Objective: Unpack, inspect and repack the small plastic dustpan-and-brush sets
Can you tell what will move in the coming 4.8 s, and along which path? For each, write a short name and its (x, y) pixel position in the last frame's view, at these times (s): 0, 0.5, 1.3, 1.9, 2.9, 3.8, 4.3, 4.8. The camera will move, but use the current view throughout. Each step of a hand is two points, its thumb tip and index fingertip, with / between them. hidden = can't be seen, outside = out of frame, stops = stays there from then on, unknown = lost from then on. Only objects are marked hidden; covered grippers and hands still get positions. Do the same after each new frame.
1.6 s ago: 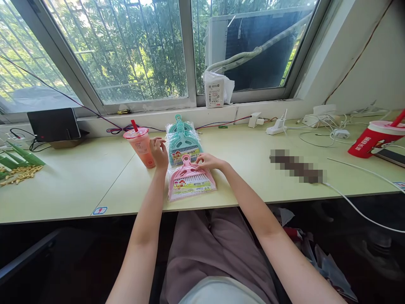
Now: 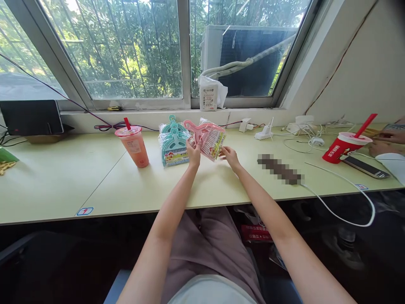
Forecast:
pink dustpan: (209, 139) (219, 143) (226, 142) (225, 143) (206, 139) (215, 146) (219, 152) (207, 137)
pink hand brush: (208, 137) (217, 141) (224, 140) (223, 141) (205, 138) (219, 146) (225, 152) (251, 146)
clear plastic bag: (208, 138) (216, 140) (189, 132) (174, 133) (176, 146) stops
colorful paper label: (217, 145) (225, 148) (232, 146) (232, 146) (232, 150) (253, 152) stops
left hand: (201, 139)/(193, 135) (207, 140)/(209, 140) (175, 141)/(185, 140) (181, 135)/(197, 141) (195, 140)/(196, 143) (214, 149)/(211, 147) (219, 148)/(218, 149) (194, 142)/(201, 145)
right hand: (221, 147)/(220, 150) (224, 146)/(228, 146) (231, 145)/(236, 145) (232, 147)/(235, 145) (236, 148)/(235, 150) (219, 148)/(220, 143) (223, 146)/(225, 148) (247, 138)/(248, 146)

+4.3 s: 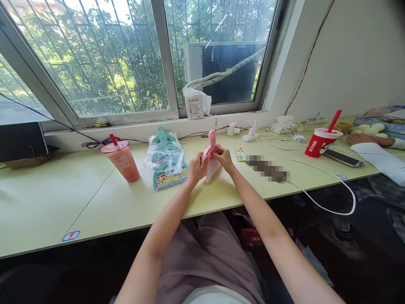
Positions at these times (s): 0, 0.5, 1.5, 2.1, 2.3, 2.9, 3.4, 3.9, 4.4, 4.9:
pink dustpan: (208, 159) (195, 145) (213, 170) (212, 170) (209, 161) (210, 163) (215, 167) (212, 166) (213, 165) (205, 154)
pink hand brush: (213, 158) (236, 151) (247, 183) (246, 184) (246, 180) (211, 162) (214, 165) (212, 164) (213, 163) (205, 152)
left hand: (206, 155)/(206, 155) (182, 151)/(190, 153) (195, 163)/(198, 162) (192, 164)/(196, 164) (191, 160)/(196, 154) (206, 158)/(205, 154) (207, 157)/(208, 156) (208, 158)/(209, 156) (209, 157)/(209, 156) (197, 152)/(197, 151)
right hand: (211, 152)/(213, 154) (231, 143)/(233, 150) (240, 174)/(247, 173) (240, 175)/(246, 174) (238, 171)/(242, 173) (210, 153)/(215, 152) (211, 154)/(213, 153) (211, 153)/(213, 153) (213, 149)/(215, 151) (229, 153)/(227, 150)

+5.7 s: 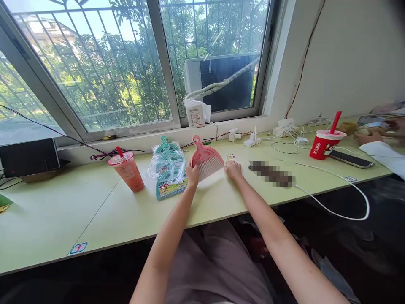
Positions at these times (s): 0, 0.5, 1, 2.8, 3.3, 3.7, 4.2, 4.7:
colorful paper label: (232, 160) (225, 168) (225, 167) (219, 156) (212, 159) (210, 161) (211, 159) (212, 159)
right hand: (226, 166)/(226, 164) (222, 168)/(223, 166) (226, 169)/(222, 167) (218, 156)/(218, 158) (214, 159)/(217, 160) (217, 157)/(220, 157) (211, 165)/(213, 161) (212, 163)/(214, 160)

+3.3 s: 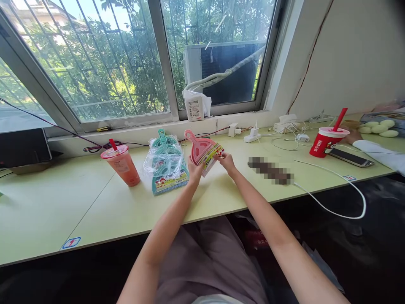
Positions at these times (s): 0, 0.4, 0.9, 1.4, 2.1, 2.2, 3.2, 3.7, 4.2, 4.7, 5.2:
left hand: (207, 161)/(196, 155) (202, 160)/(193, 155) (203, 160)/(194, 154) (204, 160)/(195, 154) (206, 160)/(196, 153) (206, 160)/(196, 153) (206, 160)/(196, 153) (182, 154)/(180, 150) (190, 162)/(184, 157) (183, 163)/(187, 157) (179, 163)/(183, 161)

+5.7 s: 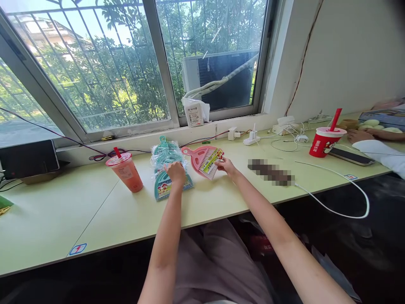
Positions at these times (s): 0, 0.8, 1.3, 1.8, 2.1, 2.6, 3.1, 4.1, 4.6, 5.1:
pink dustpan: (205, 160) (204, 166) (204, 165) (205, 162) (208, 161) (204, 163) (206, 157) (206, 153) (206, 155) (198, 154)
pink hand brush: (202, 159) (201, 165) (201, 164) (203, 161) (205, 160) (201, 162) (204, 155) (204, 152) (203, 153) (196, 152)
clear plastic bag: (167, 160) (167, 161) (169, 160) (172, 153) (171, 154) (182, 152) (195, 146) (200, 146) (200, 147) (193, 148)
colorful paper label: (212, 160) (211, 165) (211, 164) (212, 161) (215, 160) (211, 163) (213, 158) (214, 157) (214, 157) (224, 158)
left hand: (178, 166)/(183, 168) (177, 169)/(180, 167) (178, 164)/(181, 160) (179, 164)/(184, 156) (177, 163)/(183, 157) (186, 163)/(192, 156) (187, 155)/(166, 150) (207, 165)/(204, 155) (203, 163)/(199, 155) (197, 161)/(192, 158)
right hand: (213, 163)/(216, 160) (212, 166)/(214, 163) (212, 166)/(214, 163) (213, 163)/(215, 160) (215, 163)/(218, 160) (212, 165)/(213, 162) (214, 160)/(216, 158) (214, 161)/(216, 158) (213, 160)/(216, 158) (223, 156)/(218, 156)

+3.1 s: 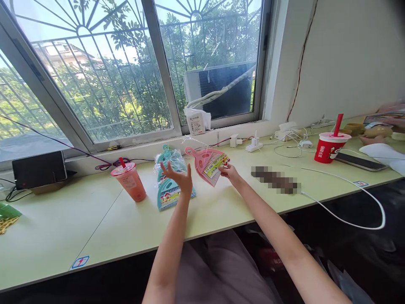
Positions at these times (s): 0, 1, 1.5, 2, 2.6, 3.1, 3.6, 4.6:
pink dustpan: (209, 165) (209, 162) (208, 163) (200, 162) (206, 163) stops
pink hand brush: (206, 163) (206, 160) (206, 161) (199, 161) (204, 162) stops
clear plastic bag: (197, 155) (203, 154) (202, 156) (195, 156) (204, 158) stops
colorful paper label: (216, 165) (217, 165) (217, 165) (227, 165) (214, 171) (215, 173) (220, 163) (223, 159)
left hand: (189, 164)/(169, 160) (210, 173)/(206, 163) (206, 172)/(202, 163) (200, 169)/(195, 166) (205, 172)/(201, 165) (208, 172)/(205, 167) (208, 170)/(204, 162) (204, 168)/(202, 161)
right hand: (217, 168)/(219, 166) (216, 170)/(219, 166) (216, 168)/(218, 166) (226, 164)/(221, 164) (218, 169)/(217, 170) (215, 171)/(214, 169) (214, 166)/(231, 152) (215, 166)/(221, 158)

